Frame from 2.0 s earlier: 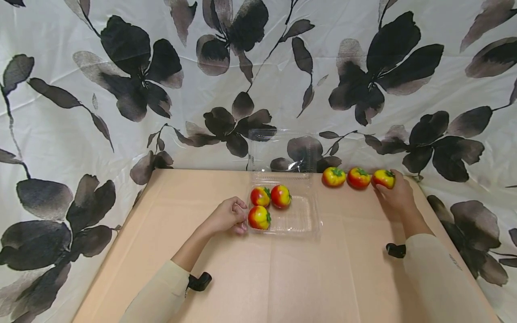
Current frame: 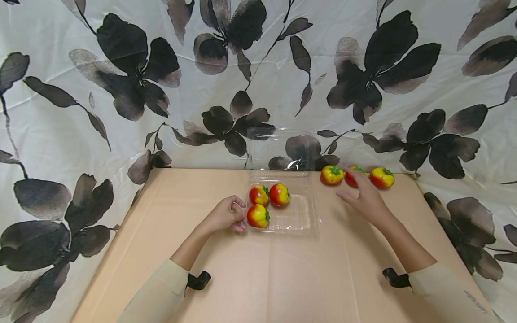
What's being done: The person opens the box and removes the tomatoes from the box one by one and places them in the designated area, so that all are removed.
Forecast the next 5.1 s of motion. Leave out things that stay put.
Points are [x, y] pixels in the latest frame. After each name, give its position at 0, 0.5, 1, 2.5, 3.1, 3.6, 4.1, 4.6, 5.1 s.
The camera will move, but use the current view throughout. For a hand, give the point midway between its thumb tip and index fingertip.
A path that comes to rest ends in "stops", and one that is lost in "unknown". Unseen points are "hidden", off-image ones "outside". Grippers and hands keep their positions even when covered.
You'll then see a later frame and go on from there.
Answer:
red and yellow tomato: [279, 195] [279, 195] [279, 195] [280, 197] [279, 197] [279, 197] [280, 197] [282, 197] [291, 195]
right hand: [341, 181] [311, 183] [291, 190] [276, 196] [274, 197] [273, 198] [274, 198] [276, 198] [283, 196]

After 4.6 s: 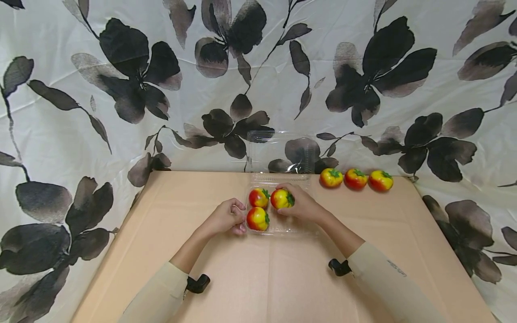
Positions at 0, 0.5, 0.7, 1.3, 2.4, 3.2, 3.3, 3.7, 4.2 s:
red and yellow tomato: [282, 199] [291, 197] [295, 197] [310, 198] [335, 200] [337, 201] [336, 201] [334, 200] [333, 199]
right hand: [275, 200] [283, 198] [288, 198] [304, 198] [332, 199] [334, 201] [333, 201] [331, 201] [328, 200]

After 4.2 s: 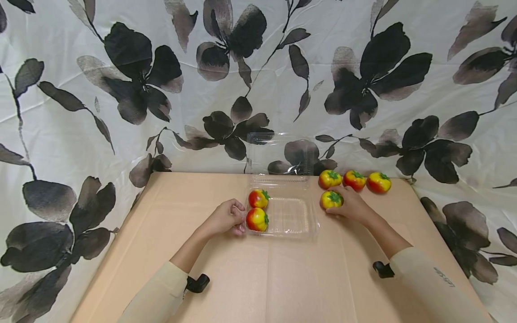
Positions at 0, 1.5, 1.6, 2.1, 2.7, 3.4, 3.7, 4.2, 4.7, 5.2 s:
right hand: [327, 201] [330, 200] [330, 200] [331, 199] [333, 197] [339, 190] [330, 191] [306, 196] [285, 200] [269, 197]

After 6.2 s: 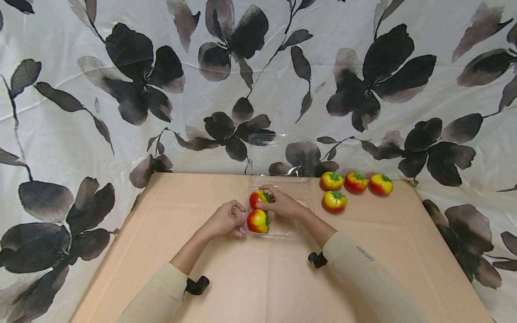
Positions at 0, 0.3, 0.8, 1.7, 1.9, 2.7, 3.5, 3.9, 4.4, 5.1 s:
red and yellow tomato: [259, 199] [259, 199] [259, 199] [262, 194] [262, 194] [267, 191] [280, 189] [296, 188] [319, 190] [348, 195]
right hand: [256, 197] [253, 197] [253, 197] [257, 191] [258, 190] [262, 186] [276, 186] [292, 185] [314, 187] [343, 193]

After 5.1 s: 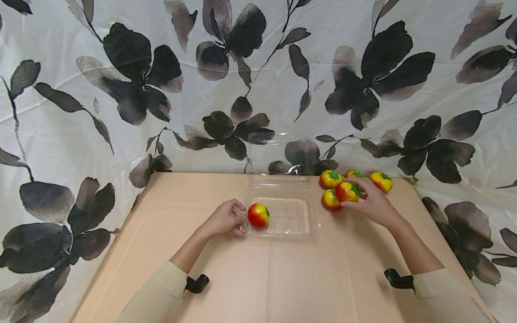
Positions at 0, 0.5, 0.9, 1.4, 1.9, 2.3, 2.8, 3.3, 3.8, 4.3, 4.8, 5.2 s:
red and yellow tomato: [347, 193] [359, 197] [363, 202] [361, 203] [361, 204] [361, 203] [362, 203] stops
right hand: [343, 191] [354, 197] [356, 202] [357, 202] [356, 202] [356, 201] [357, 200] [359, 200] [358, 200] [357, 199] [364, 197] [362, 194]

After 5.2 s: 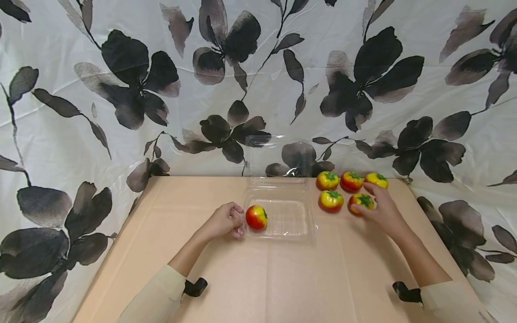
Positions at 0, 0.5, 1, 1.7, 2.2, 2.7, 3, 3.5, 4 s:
right hand: [358, 195] [331, 197] [301, 206] [271, 213] [258, 216] [252, 216] stops

